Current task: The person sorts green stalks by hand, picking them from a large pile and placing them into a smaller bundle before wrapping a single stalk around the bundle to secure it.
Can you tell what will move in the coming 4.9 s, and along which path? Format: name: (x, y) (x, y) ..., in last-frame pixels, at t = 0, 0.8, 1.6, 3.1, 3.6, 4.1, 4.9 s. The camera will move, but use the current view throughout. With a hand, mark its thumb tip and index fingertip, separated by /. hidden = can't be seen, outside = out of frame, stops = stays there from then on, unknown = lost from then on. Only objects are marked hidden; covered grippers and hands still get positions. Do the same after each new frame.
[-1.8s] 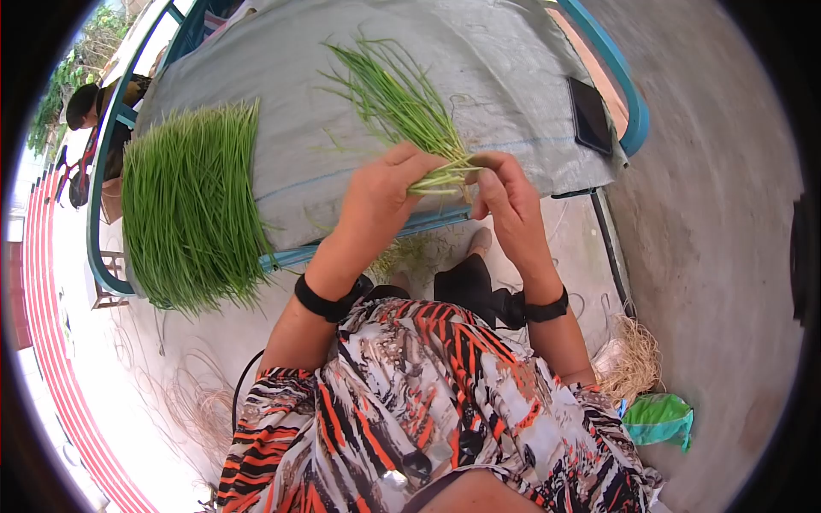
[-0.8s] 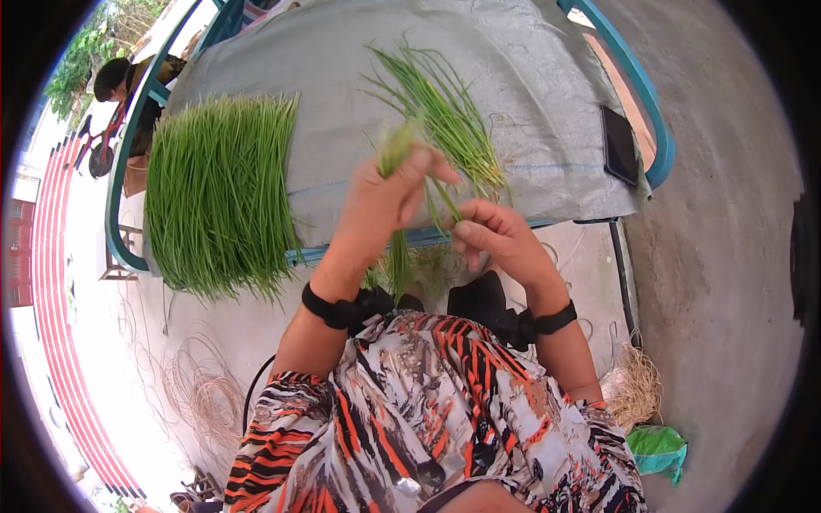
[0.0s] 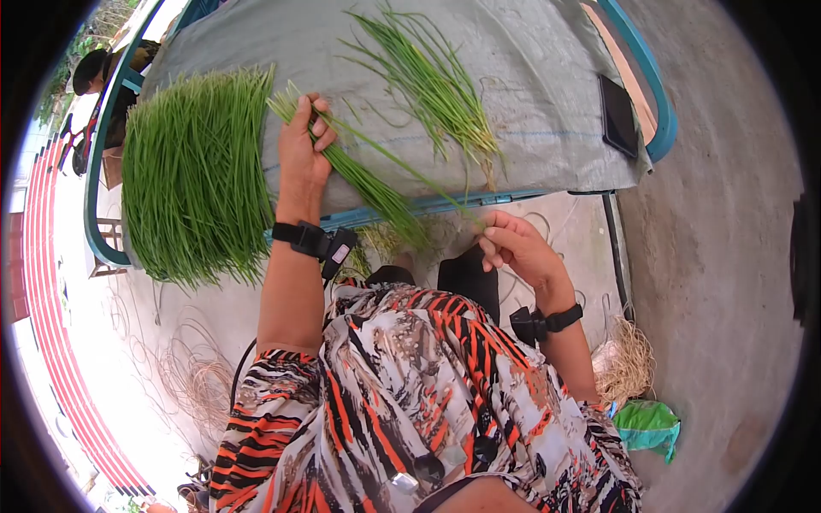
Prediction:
small bundle of green stalks: (349, 167) (342, 162) (345, 166) (417, 161) (426, 163) (427, 158) (336, 157)
single green stalk: hidden hidden hidden hidden hidden (495, 149) (500, 123)
left hand: (301, 99)/(315, 96) (299, 99)/(312, 93) (319, 97)/(334, 96) (456, 151)/(455, 160) (460, 163)/(457, 169) (469, 156)/(465, 170) (367, 133)/(368, 136)
right hand: (487, 231)/(476, 235) (478, 216)/(480, 205) (496, 154)/(495, 155) (551, 131)/(543, 134) (510, 154)/(506, 144) (520, 146)/(504, 136) (562, 113)/(532, 111)

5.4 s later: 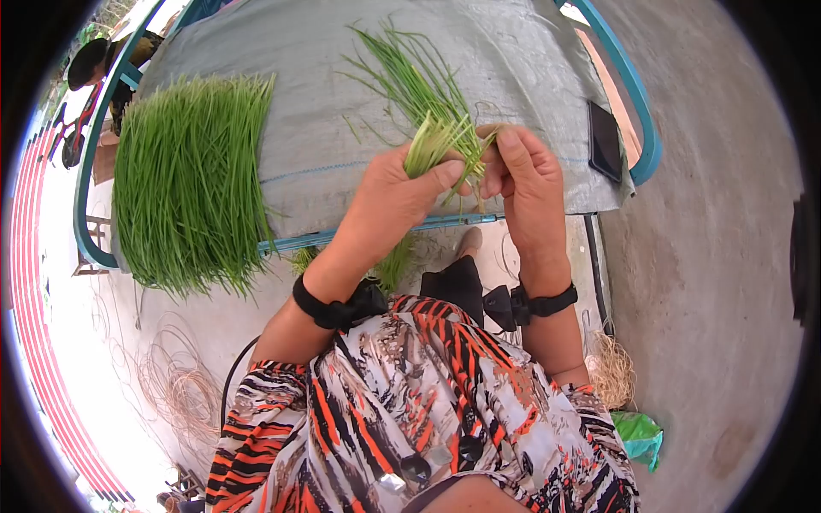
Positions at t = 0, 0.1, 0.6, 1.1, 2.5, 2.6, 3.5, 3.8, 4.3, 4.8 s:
small bundle of green stalks: (414, 173) (414, 180) (411, 189) (414, 193) (418, 187) (418, 187) (416, 181) (415, 181) (434, 197) (394, 186)
single green stalk: (472, 156) (473, 155) (458, 168) (467, 161) (471, 163) (471, 163) hidden hidden hidden hidden
left hand: (456, 165)/(462, 163) (454, 163)/(461, 161) (447, 157)/(454, 161) (452, 168)/(458, 167) (457, 177)/(457, 179) (455, 177)/(456, 179) (448, 176)/(445, 176) (447, 174)/(440, 175) (447, 195)/(447, 184) (428, 180)/(427, 182)
right hand: (508, 133)/(481, 135) (510, 135)/(480, 136) (480, 149)/(472, 148) (508, 137)/(484, 135) (516, 167)/(514, 164) (526, 167)/(525, 164) (531, 159)/(526, 164) (529, 177)/(524, 178) (486, 186)/(482, 178) (474, 172)/(463, 154)

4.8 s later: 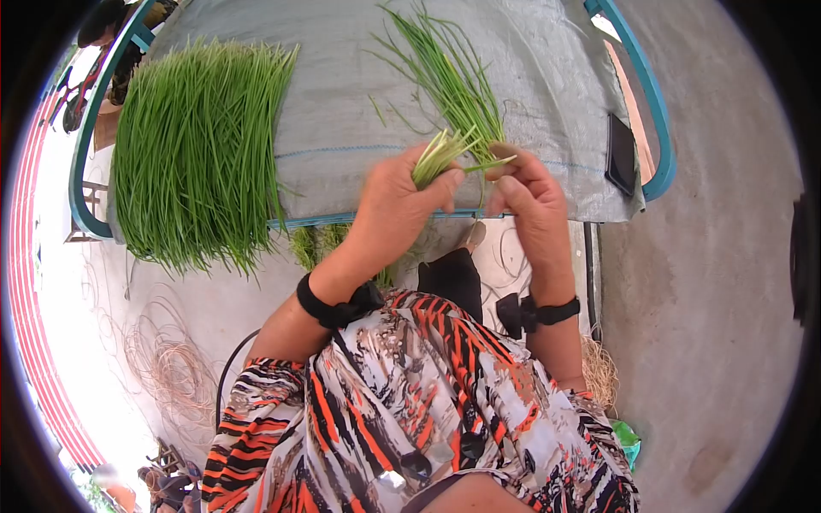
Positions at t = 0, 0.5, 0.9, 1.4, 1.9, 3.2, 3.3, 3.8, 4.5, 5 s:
small bundle of green stalks: (421, 177) (363, 205) (329, 230) (418, 233) (418, 235) (393, 222) (394, 220) (385, 205) (395, 210) (395, 205)
single green stalk: (482, 165) (451, 164) (501, 174) (463, 211) (449, 208) (434, 185) (434, 184) hidden hidden hidden
left hand: (458, 176)/(455, 177) (395, 178)/(398, 180) (334, 176)/(343, 176) (434, 179)/(453, 175) (424, 170)/(439, 174) (378, 149)/(402, 145) (375, 147)/(397, 142) (345, 130)/(360, 127) (380, 137)/(393, 138) (419, 152)/(426, 157)
right hand: (504, 173)/(493, 153) (539, 152)/(523, 146) (557, 167)/(540, 156) (467, 176)/(478, 165) (445, 178)/(455, 173) (470, 199)/(464, 194) (471, 207)/(464, 202) (512, 205)/(515, 201) (477, 211)/(485, 211) (461, 252)/(465, 239)

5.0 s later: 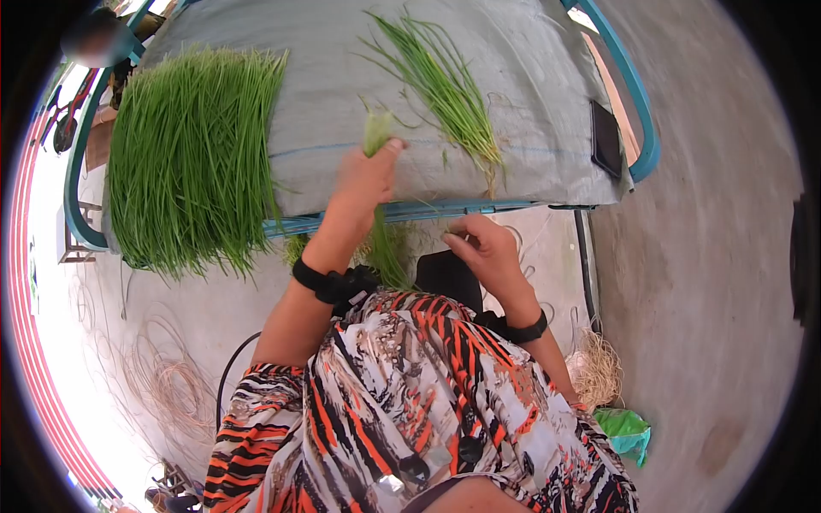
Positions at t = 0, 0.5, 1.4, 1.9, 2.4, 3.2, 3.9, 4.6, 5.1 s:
small bundle of green stalks: (378, 199) (347, 189) (422, 191) (424, 189) (394, 196) (349, 182) (396, 203) (385, 200) (390, 199)
left hand: (399, 144)/(406, 149) (346, 118)/(356, 120) (459, 151)/(465, 159) (469, 147)/(473, 155) (415, 113)/(430, 120) (342, 93)/(359, 94) (447, 161)/(444, 167) (417, 140)/(417, 145) (430, 157)/(431, 168)
right hand: (449, 243)/(452, 229) (488, 167)/(494, 160) (508, 187)/(500, 169) (487, 218)/(467, 223) (444, 235)/(435, 220) (484, 192)/(469, 212) (465, 186)/(453, 186) (466, 192)/(462, 194) (458, 184)/(454, 197)

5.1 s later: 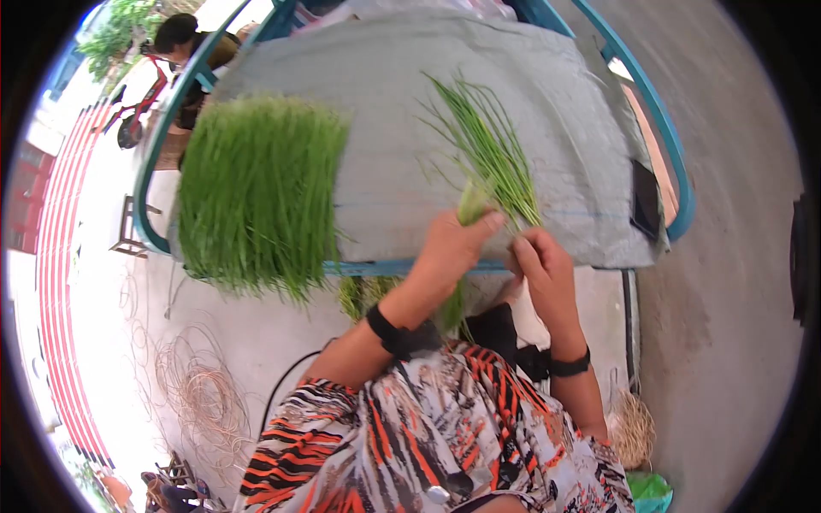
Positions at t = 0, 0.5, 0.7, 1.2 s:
small bundle of green stalks: (462, 250) (490, 259) (461, 251) (466, 258)
left hand: (498, 218)/(497, 227) (501, 264)/(525, 241) (487, 238)/(502, 213) (497, 221)/(498, 206)
right hand: (519, 242)/(514, 252) (533, 250)/(528, 260) (539, 246)/(535, 259) (529, 263)/(529, 276)

